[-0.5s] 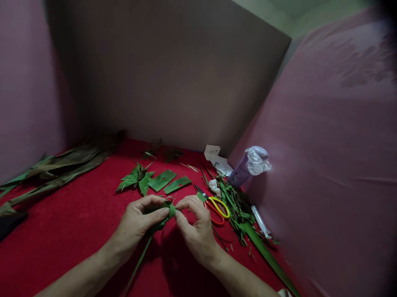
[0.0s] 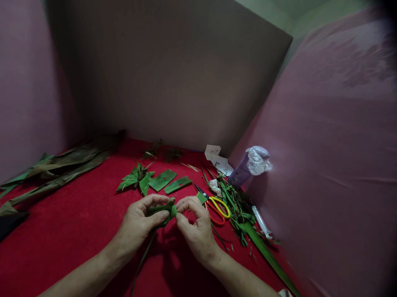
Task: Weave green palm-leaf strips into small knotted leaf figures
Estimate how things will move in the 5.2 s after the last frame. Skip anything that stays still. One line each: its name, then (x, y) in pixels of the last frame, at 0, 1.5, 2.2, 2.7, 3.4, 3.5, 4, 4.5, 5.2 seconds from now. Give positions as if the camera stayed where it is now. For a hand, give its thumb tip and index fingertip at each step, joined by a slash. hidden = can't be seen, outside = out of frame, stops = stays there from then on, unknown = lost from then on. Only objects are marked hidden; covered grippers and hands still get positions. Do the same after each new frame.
woven green palm-leaf figure with long stem: (164, 214) (166, 214) (162, 212) (162, 213) (163, 212) (163, 212) (164, 214) (163, 214) (162, 223)
left hand: (171, 212)/(170, 201) (173, 215)/(174, 206) (170, 209)/(163, 206) (169, 210)/(163, 206) (174, 215)/(169, 209) (173, 213)/(167, 208) (172, 207)/(167, 207) (171, 207)/(167, 206) (177, 216)/(170, 216)
right hand: (179, 214)/(179, 218) (182, 216)/(181, 219) (179, 213)/(179, 206) (174, 214)/(177, 216) (177, 218)/(179, 217) (177, 218)/(179, 218) (178, 217)/(181, 218) (172, 213)/(174, 216) (173, 217)/(177, 221)

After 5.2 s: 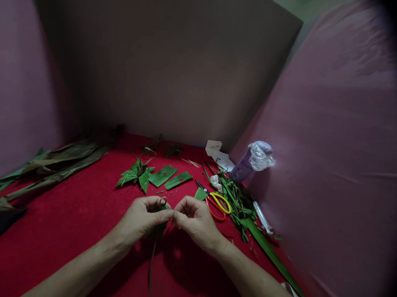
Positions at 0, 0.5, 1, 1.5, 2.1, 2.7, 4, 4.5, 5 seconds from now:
woven green palm-leaf figure with long stem: (161, 219) (162, 221) (162, 222) (163, 221) (163, 218) (164, 217) (169, 214) (171, 222) (172, 222)
left hand: (177, 212)/(170, 212) (176, 209)/(168, 216) (173, 205)/(168, 219) (175, 207)/(167, 216) (176, 211)/(167, 216) (173, 203)/(165, 210) (173, 218)/(171, 215) (179, 229)/(174, 229) (179, 232)/(178, 232)
right hand: (173, 214)/(177, 218) (172, 212)/(176, 216) (173, 209)/(178, 213) (174, 209)/(178, 214) (173, 210)/(177, 214) (175, 208)/(179, 211) (184, 213)/(183, 210) (181, 216)/(182, 219) (179, 216)/(175, 222)

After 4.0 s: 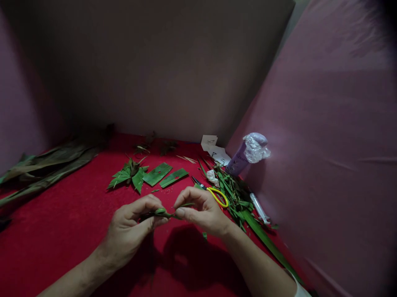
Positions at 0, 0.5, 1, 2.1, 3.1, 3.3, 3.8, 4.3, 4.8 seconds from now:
woven green palm-leaf figure with long stem: (161, 214) (164, 222) (165, 222) (155, 221) (160, 218) (164, 217) (159, 211) stops
left hand: (167, 218)/(164, 215) (172, 229)/(167, 229) (173, 232)/(172, 231) (147, 238)/(167, 229) (170, 221)/(171, 222) (175, 225)/(169, 227) (168, 213)/(163, 208) stops
right hand: (177, 212)/(176, 209) (174, 215)/(175, 219) (172, 215)/(168, 222) (173, 246)/(162, 246) (177, 208)/(177, 216) (176, 201)/(178, 208) (173, 207)/(171, 203) (171, 208)/(175, 205) (170, 207)/(173, 206)

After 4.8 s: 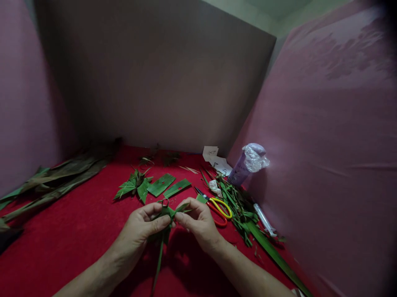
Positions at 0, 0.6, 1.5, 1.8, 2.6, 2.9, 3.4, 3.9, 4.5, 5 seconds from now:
woven green palm-leaf figure with long stem: (166, 217) (165, 219) (165, 222) (167, 223) (165, 230) (166, 232) (167, 233) (166, 223) (171, 227) (172, 227)
left hand: (173, 218)/(170, 214) (173, 218)/(173, 214) (173, 218)/(166, 221) (175, 220)/(168, 224) (177, 223)/(167, 231) (177, 228)/(171, 232) (178, 232)/(168, 234) (173, 224)/(171, 232) (166, 224)/(174, 230) (168, 226)/(173, 229)
right hand: (176, 215)/(179, 214) (177, 212)/(180, 212) (185, 207)/(183, 208) (181, 217)/(177, 207) (182, 216)/(178, 223) (182, 218)/(176, 225) (182, 217)/(177, 221) (186, 212)/(181, 216) (183, 221)/(177, 223) (186, 218)/(181, 219)

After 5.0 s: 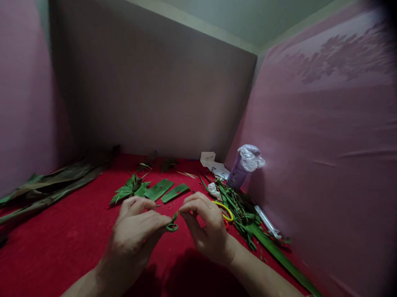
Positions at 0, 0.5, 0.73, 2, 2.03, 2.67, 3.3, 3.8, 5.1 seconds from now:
woven green palm-leaf figure with long stem: (170, 224) (169, 221) (164, 225) (161, 223) (161, 223) (160, 216) (162, 224) (161, 227) (160, 221)
left hand: (166, 223)/(172, 227) (159, 223)/(172, 222) (162, 233)/(173, 226) (163, 229)/(174, 222) (163, 229)/(174, 222) (171, 219)/(169, 220) (172, 218)/(167, 219) (170, 210)/(169, 221) (169, 212)/(166, 213)
right hand: (185, 215)/(179, 214) (194, 211)/(183, 201) (182, 233)/(177, 218) (177, 228)/(181, 231) (177, 227)/(182, 230) (172, 222)/(177, 202) (168, 224)/(169, 217) (167, 221)/(173, 224) (174, 213)/(178, 222)

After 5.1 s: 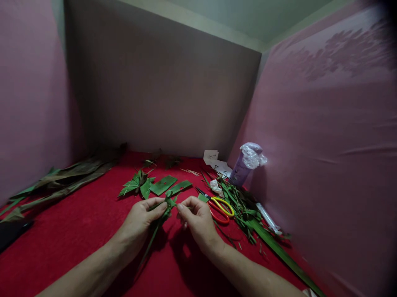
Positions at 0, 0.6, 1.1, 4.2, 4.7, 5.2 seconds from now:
woven green palm-leaf figure with long stem: (164, 211) (164, 212) (167, 216) (168, 219) stops
smartphone with dark flip cover: (12, 233) (12, 233) (12, 233) hidden hidden outside
right hand: (176, 205)/(180, 213) (176, 205)/(179, 214) (175, 208)/(181, 213) (172, 212)/(179, 220) stops

